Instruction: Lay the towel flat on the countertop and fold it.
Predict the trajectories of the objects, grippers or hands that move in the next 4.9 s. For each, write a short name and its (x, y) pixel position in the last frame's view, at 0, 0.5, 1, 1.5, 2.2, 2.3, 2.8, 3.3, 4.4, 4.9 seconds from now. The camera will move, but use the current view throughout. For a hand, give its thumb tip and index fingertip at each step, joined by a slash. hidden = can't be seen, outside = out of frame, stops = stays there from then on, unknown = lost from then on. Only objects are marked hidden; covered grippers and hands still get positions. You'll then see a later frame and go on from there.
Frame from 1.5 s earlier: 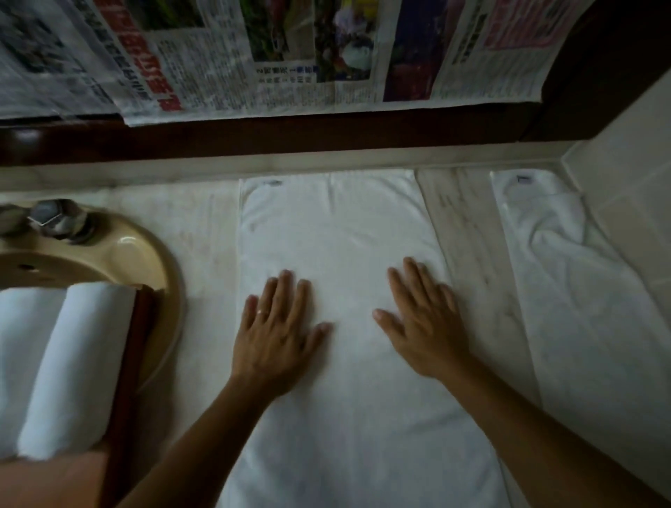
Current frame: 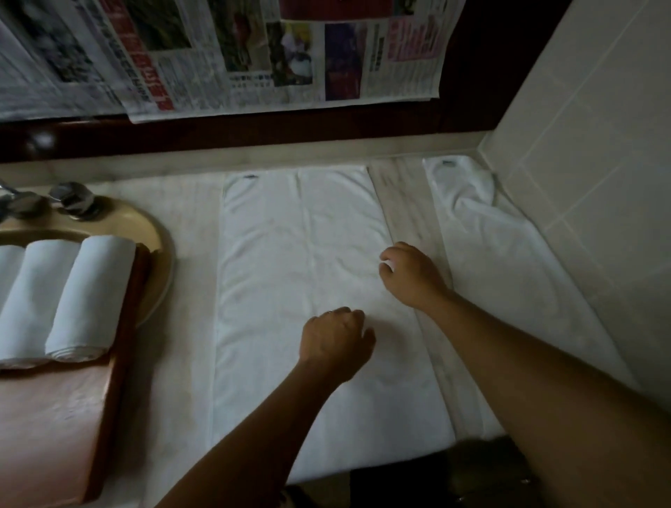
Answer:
white hand towel: (318, 304) (318, 304) (302, 294) (280, 292) (279, 276) (282, 279) (278, 279) (287, 285) (291, 312) (297, 318)
left hand: (372, 323)/(355, 331) (404, 260)/(395, 265) (394, 257)/(391, 261) (336, 245)/(350, 251) (213, 265)/(214, 280) (214, 268)/(213, 284) (210, 215)/(207, 222) (248, 199)/(237, 177) (264, 278)/(248, 249) (256, 275)/(240, 251)
right hand: (382, 264)/(382, 258) (372, 180)/(372, 184) (363, 169)/(362, 167) (340, 139)/(335, 140) (228, 175)/(234, 176) (229, 177)/(232, 179) (250, 178)/(249, 172) (271, 195)/(282, 178) (288, 275)/(303, 248) (277, 260)/(290, 235)

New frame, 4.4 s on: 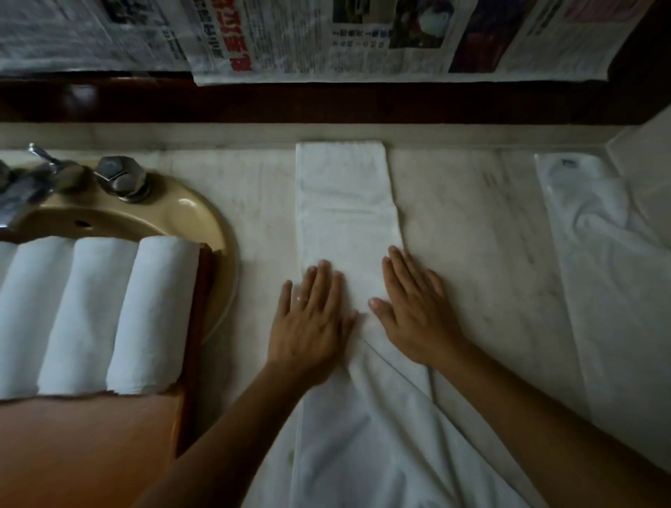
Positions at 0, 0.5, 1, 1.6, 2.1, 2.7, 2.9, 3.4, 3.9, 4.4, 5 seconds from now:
white hand towel: (362, 330) (367, 337) (358, 338) (358, 351) (355, 355) (346, 333) (349, 339) (336, 328) (338, 321) (331, 400) (330, 444)
left hand: (353, 307)/(331, 263) (339, 296)/(316, 260) (340, 318)/(316, 273) (486, 449)/(476, 446) outside (287, 478)/outside (284, 486)/(294, 500) (243, 489)/(253, 493) (297, 485)/(284, 460) outside outside
right hand: (376, 299)/(389, 262) (362, 277)/(373, 242) (355, 276)/(365, 241) (370, 296)/(376, 291) (323, 318)/(329, 319) (282, 355)/(274, 351) (280, 354)/(280, 347) (258, 342)/(263, 350) (331, 372)/(320, 364) outside outside

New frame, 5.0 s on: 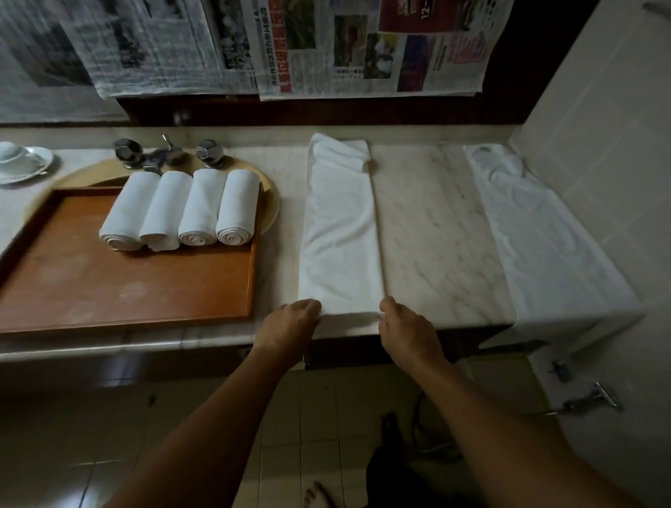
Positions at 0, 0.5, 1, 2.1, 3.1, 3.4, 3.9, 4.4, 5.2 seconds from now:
white hand towel: (342, 230) (339, 246) (340, 244) (347, 237) (341, 235) (347, 220) (348, 214) (350, 229) (355, 232)
left hand: (316, 322)/(311, 320) (309, 344)/(303, 336) (309, 309)/(302, 318) (297, 272)/(300, 280) (335, 287)/(324, 258) (341, 250)/(326, 226) (340, 269)/(331, 244) (333, 351)/(339, 318) (343, 308)/(338, 300)
right hand: (386, 319)/(386, 308) (375, 333)/(376, 334) (343, 291)/(349, 300) (300, 240)/(301, 242) (351, 276)/(367, 254) (355, 242)/(366, 220) (373, 263)/(378, 246) (390, 338)/(390, 315) (399, 309)/(396, 305)

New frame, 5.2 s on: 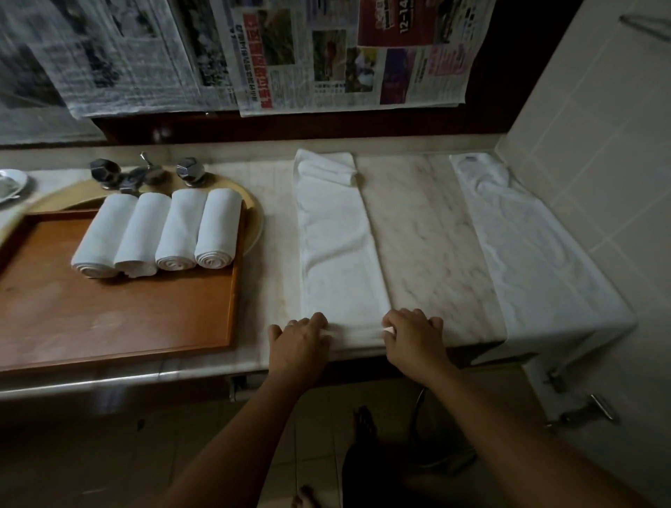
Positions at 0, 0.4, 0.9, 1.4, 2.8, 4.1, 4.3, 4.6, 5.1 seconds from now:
left hand: (328, 332)/(324, 323) (328, 368)/(322, 351) (333, 330)/(330, 336) (329, 357)/(328, 348) (328, 359)/(325, 349) (330, 324)/(323, 328) (328, 313)/(318, 313) (325, 348)/(321, 335) (327, 333)/(319, 327)
right hand: (386, 331)/(384, 326) (380, 363)/(386, 346) (386, 322)/(385, 329) (393, 338)/(393, 338) (394, 360)/(390, 347) (385, 318)/(397, 327) (384, 309)/(400, 311) (386, 330)/(392, 328) (386, 319)/(380, 308)

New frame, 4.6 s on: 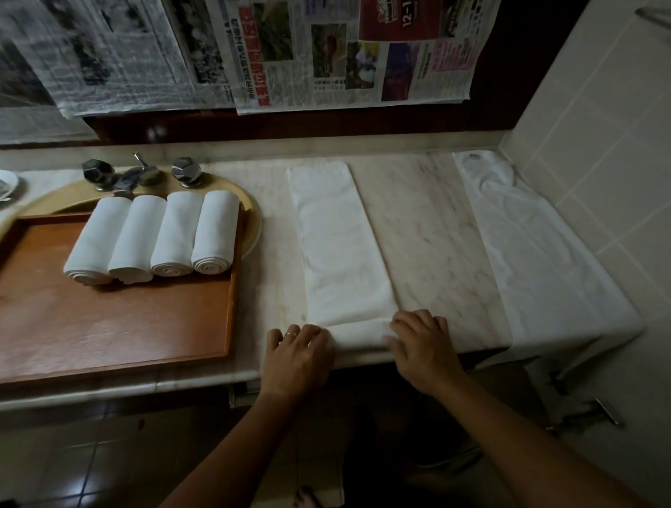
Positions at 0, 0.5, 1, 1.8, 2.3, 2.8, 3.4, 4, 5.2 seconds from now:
white hand towel: (340, 262) (338, 267) (335, 265) (335, 268) (333, 265) (337, 271) (337, 275) (331, 276) (334, 284)
left hand: (327, 357)/(322, 343) (328, 342)/(320, 334) (321, 340)/(321, 334) (322, 320)/(318, 318) (326, 339)/(322, 326) (324, 316)/(315, 314) (327, 341)/(319, 319) (314, 334)/(313, 329) (321, 338)/(311, 321)
right hand: (389, 339)/(395, 335) (389, 326)/(383, 315) (387, 317)/(392, 322) (385, 308)/(390, 308) (387, 331)/(385, 310) (387, 304)/(396, 306) (386, 322)/(385, 306) (380, 306)/(385, 312) (381, 328)/(379, 305)

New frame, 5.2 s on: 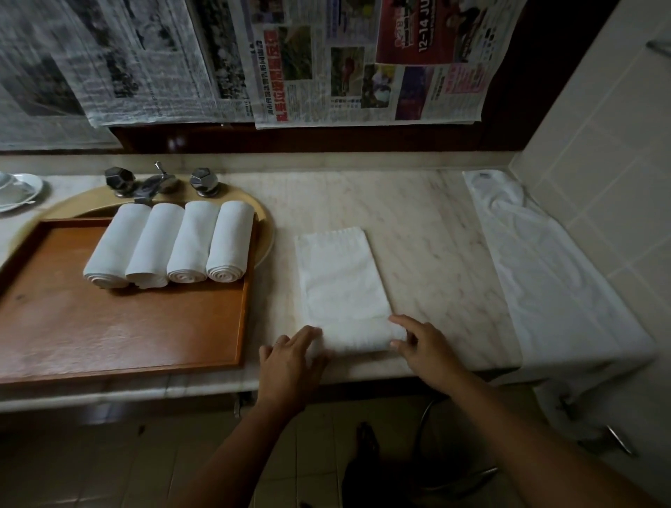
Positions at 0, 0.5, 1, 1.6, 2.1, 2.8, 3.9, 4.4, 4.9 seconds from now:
white hand towel: (345, 296) (344, 302) (344, 308) (342, 311) (347, 322) (345, 317) (349, 334) (345, 328) (347, 336)
left hand: (331, 350)/(321, 332) (320, 325)/(312, 326) (324, 351)/(317, 332) (316, 332)/(315, 337) (322, 347)/(317, 333) (324, 351)/(316, 327) (326, 359)/(316, 332) (320, 326)/(309, 322) (321, 370)/(313, 331)
right hand: (390, 343)/(389, 319) (386, 317)/(395, 316) (385, 344)/(386, 325) (382, 328)/(382, 331) (384, 338)/(386, 329) (384, 344)/(383, 322) (387, 350)/(388, 320) (379, 320)/(385, 310) (386, 358)/(386, 322)

